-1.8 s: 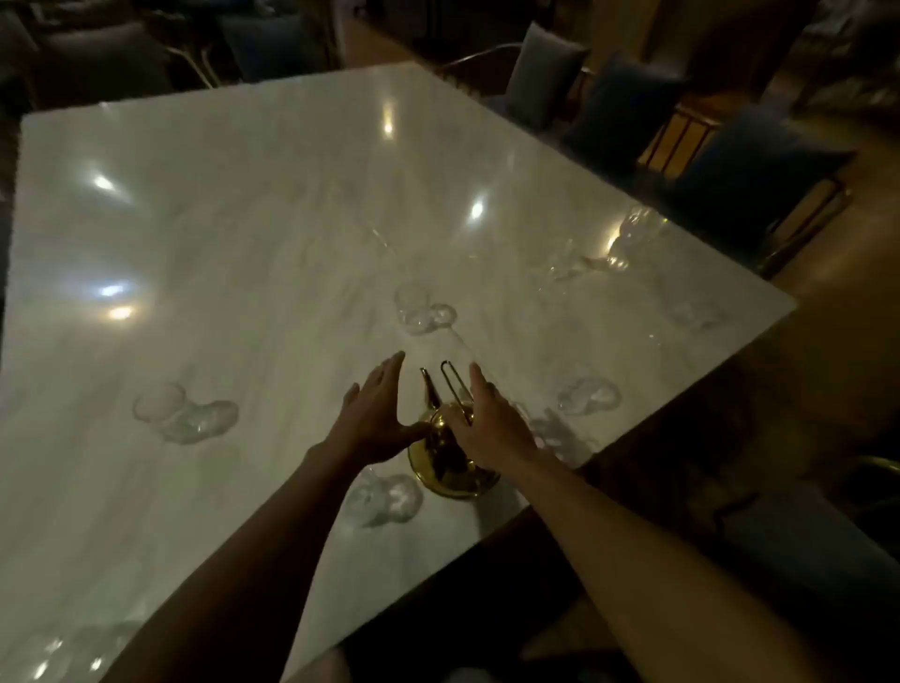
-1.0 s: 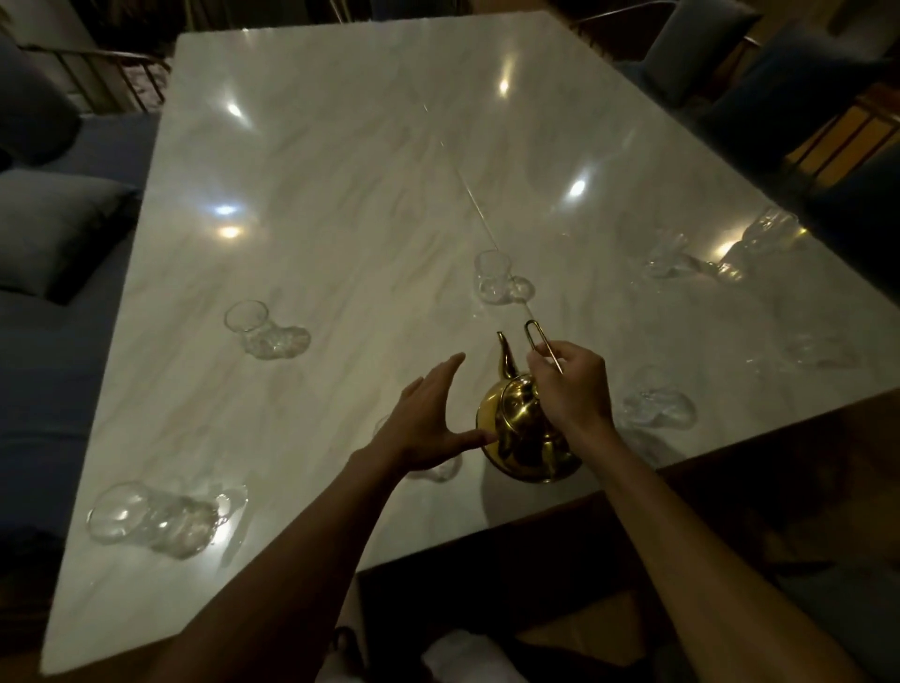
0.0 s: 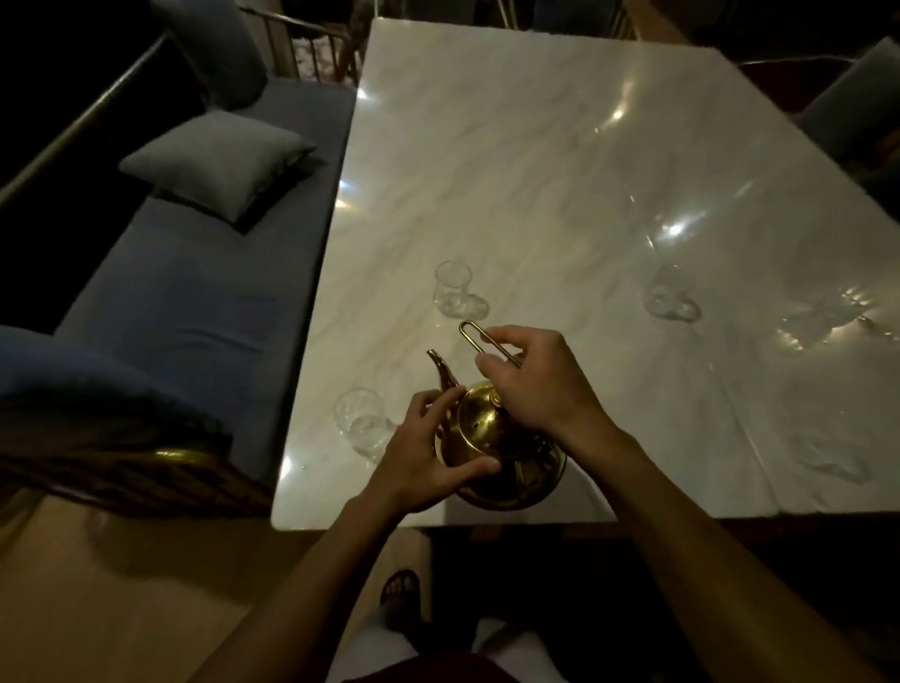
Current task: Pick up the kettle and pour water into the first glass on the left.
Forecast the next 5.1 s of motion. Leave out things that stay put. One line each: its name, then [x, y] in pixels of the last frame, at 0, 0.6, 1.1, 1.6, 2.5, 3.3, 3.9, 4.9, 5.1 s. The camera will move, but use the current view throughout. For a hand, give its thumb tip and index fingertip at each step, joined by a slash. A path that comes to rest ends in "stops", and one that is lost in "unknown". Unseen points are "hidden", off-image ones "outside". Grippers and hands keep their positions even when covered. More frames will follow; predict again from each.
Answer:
gold metal kettle: [501, 446] [457, 471] [441, 473] [436, 480] [438, 479] [440, 479] [440, 482] [469, 485] [523, 497]
left hand: [498, 466]/[467, 383] [449, 478]/[424, 407] [431, 495]/[408, 414] [424, 498]/[407, 422] [424, 497]/[409, 420] [424, 498]/[411, 420] [423, 499]/[411, 420] [480, 523]/[464, 415] [533, 541]/[537, 424]
right hand: [481, 348]/[484, 319] [398, 380]/[394, 354] [375, 391]/[373, 366] [371, 394]/[371, 374] [372, 391]/[379, 363] [374, 391]/[382, 369] [375, 392]/[384, 366] [451, 382]/[463, 356] [515, 382]/[521, 352]

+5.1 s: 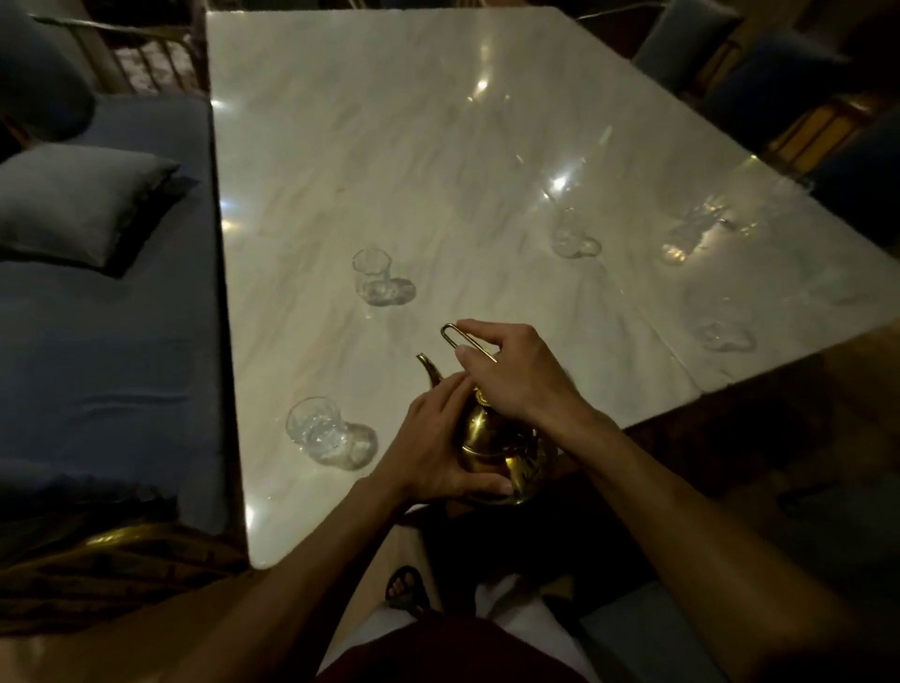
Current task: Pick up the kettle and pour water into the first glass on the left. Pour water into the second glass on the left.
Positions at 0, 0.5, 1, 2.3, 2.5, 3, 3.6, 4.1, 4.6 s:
gold metal kettle: [496, 444] [614, 430] [637, 425] [645, 420] stops
left hand: [517, 481]/[490, 377] [609, 484]/[613, 368] [629, 474]/[632, 369] [641, 465]/[631, 373] [644, 464]/[632, 371] [638, 466]/[633, 370] stops
right hand: [461, 340]/[458, 312] [588, 321]/[586, 292] [597, 324]/[589, 302] stops

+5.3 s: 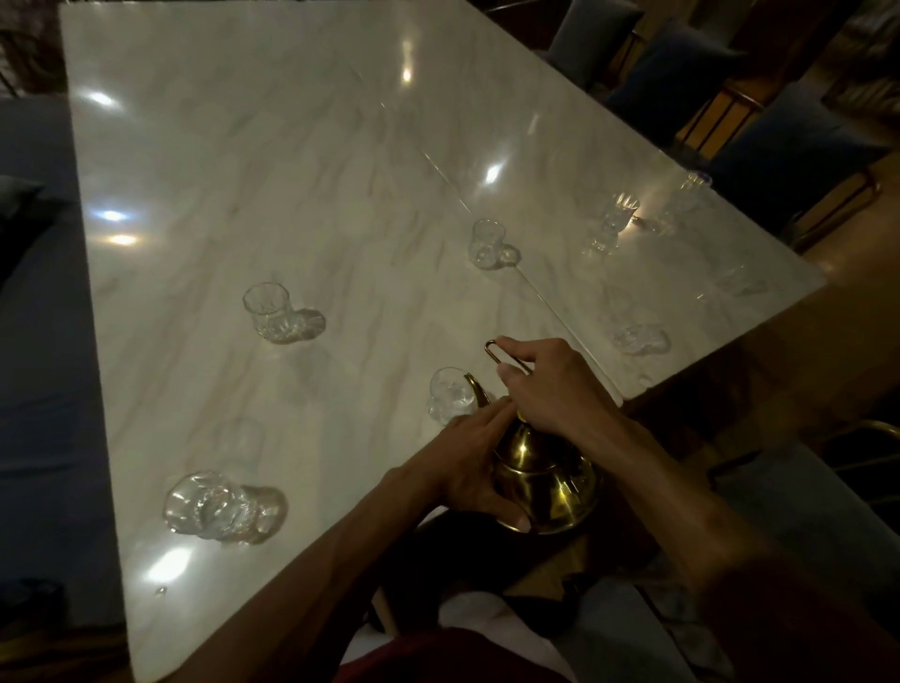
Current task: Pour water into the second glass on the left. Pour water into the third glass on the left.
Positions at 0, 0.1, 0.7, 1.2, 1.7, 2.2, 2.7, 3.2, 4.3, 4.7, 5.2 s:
gold metal kettle: [540, 472] [531, 467] [387, 407] [352, 325] [342, 301] stops
left hand: [530, 520]/[536, 400] [519, 515]/[527, 394] [385, 452]/[393, 330] [359, 367]/[342, 279] [351, 338]/[325, 273] [349, 334]/[321, 277] [350, 330]/[323, 277] [351, 331]/[323, 277] [351, 328]/[323, 276] [351, 327]/[323, 275] [350, 333]/[325, 269]
right hand: [500, 360]/[498, 330] [490, 350]/[488, 319] [329, 287]/[330, 252] [268, 242]/[261, 222] [258, 238]/[250, 228] [256, 241]/[247, 231] [256, 240]/[247, 231] [254, 240]/[246, 232] [255, 239]/[247, 231] [254, 239]/[246, 230] [261, 231]/[254, 219]

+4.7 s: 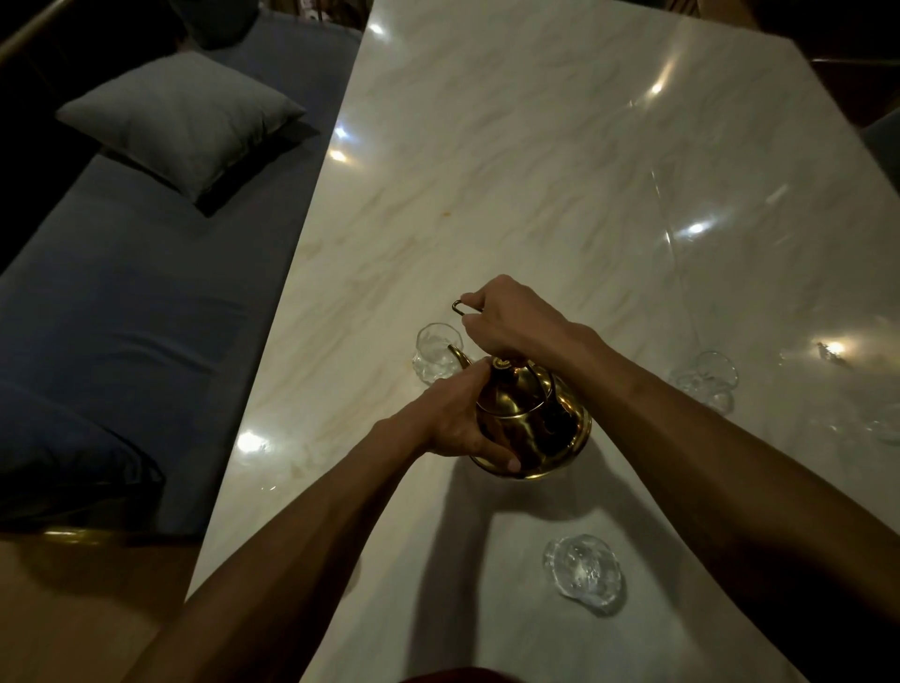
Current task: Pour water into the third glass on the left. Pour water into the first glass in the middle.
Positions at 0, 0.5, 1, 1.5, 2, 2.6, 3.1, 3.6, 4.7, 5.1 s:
gold metal kettle: [530, 417] [530, 419] [550, 444] [719, 502] [855, 502] [857, 476] [853, 462] [859, 461] stops
left hand: [520, 461]/[513, 366] [515, 465]/[520, 364] [529, 488]/[573, 364] [651, 550]/[715, 403] [774, 541]/[816, 414] [796, 514]/[809, 409] [802, 496]/[797, 403] [815, 496]/[807, 404] [824, 495]/[812, 401] [826, 498]/[803, 399]
right hand: [469, 316]/[464, 292] [483, 315]/[478, 288] [564, 320]/[576, 276] [830, 389]/[852, 342] outside [876, 376]/[850, 346] [853, 363]/[819, 338] [846, 364]/[813, 341] stops

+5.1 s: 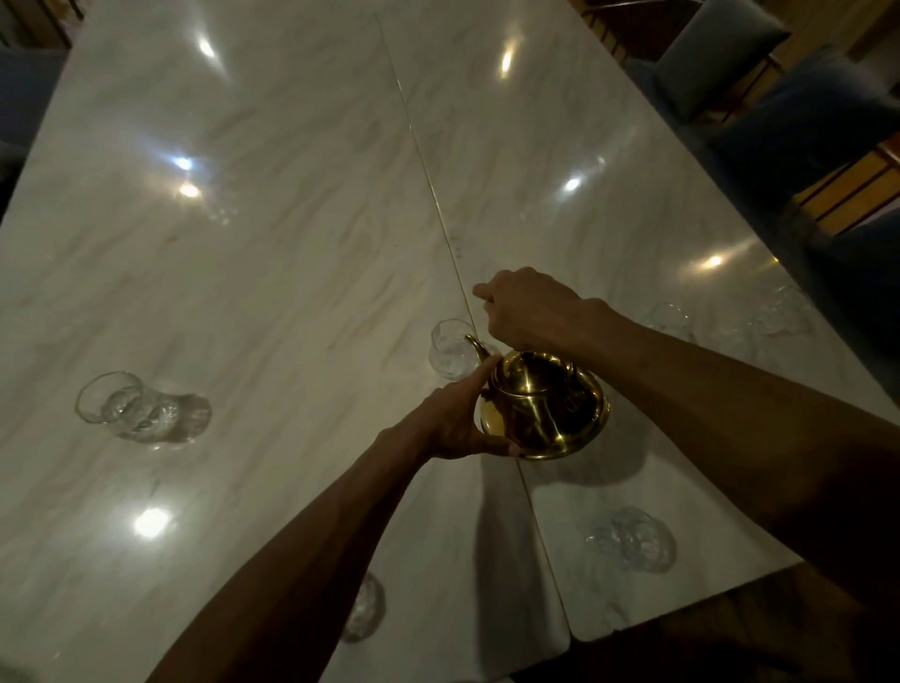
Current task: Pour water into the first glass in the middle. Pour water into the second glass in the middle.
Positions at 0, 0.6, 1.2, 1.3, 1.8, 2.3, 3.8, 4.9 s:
gold metal kettle: [544, 401] [545, 401] [545, 398] [543, 400] [553, 445] [660, 672] outside outside
left hand: [520, 450]/[502, 351] [518, 450]/[505, 355] [521, 449]/[503, 352] [516, 450]/[502, 353] [521, 495]/[533, 378] outside/[646, 547] outside/[748, 646] outside/[740, 638]
right hand: [491, 307]/[478, 290] [480, 309]/[475, 287] [487, 312]/[469, 279] [492, 309]/[472, 276] [546, 330]/[536, 285] [680, 528]/[663, 458] [760, 628]/[740, 575] [746, 606]/[733, 561]

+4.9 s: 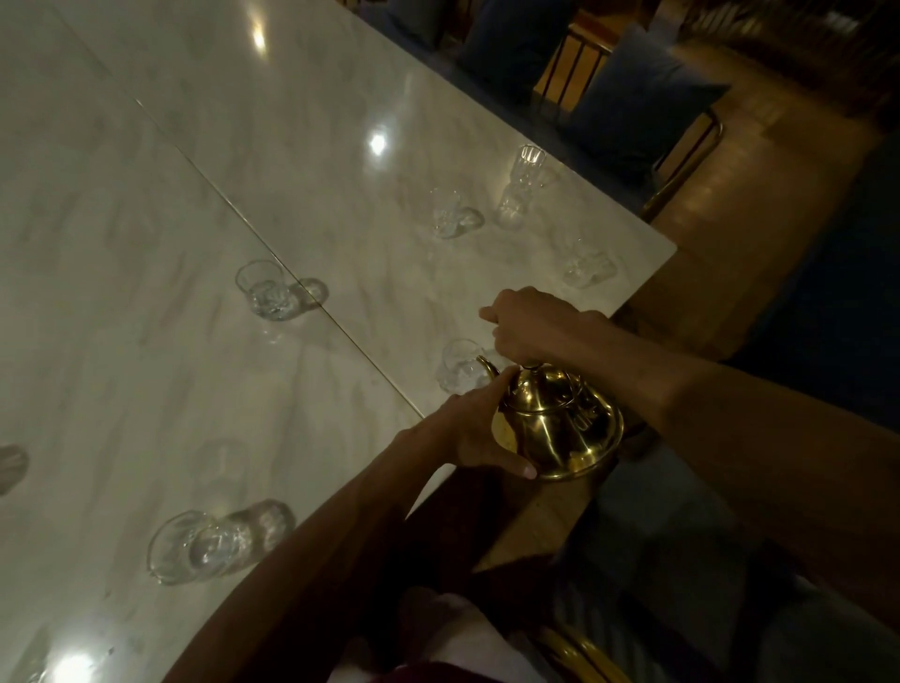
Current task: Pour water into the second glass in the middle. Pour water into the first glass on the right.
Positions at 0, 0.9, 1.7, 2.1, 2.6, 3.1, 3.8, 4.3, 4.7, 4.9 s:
gold metal kettle: [555, 420] [557, 419] [558, 421] [558, 431] [548, 401] [562, 274] [540, 208] [530, 194] [523, 193] [523, 193]
left hand: [537, 473]/[526, 368] [539, 473]/[527, 366] [540, 475]/[532, 368] [538, 483]/[535, 371] [516, 448]/[532, 334] [541, 314]/[535, 222] [534, 242]/[508, 182] [518, 226]/[500, 179] [514, 224]/[491, 182] [524, 216]/[490, 180]
right hand: [500, 332]/[494, 315] [499, 334]/[494, 314] [505, 333]/[498, 316] [521, 338]/[509, 321] [548, 287]/[543, 248] [537, 162]/[521, 134] [501, 139]/[479, 127] [484, 133]/[466, 121] [471, 134]/[456, 123] [468, 137]/[455, 130]

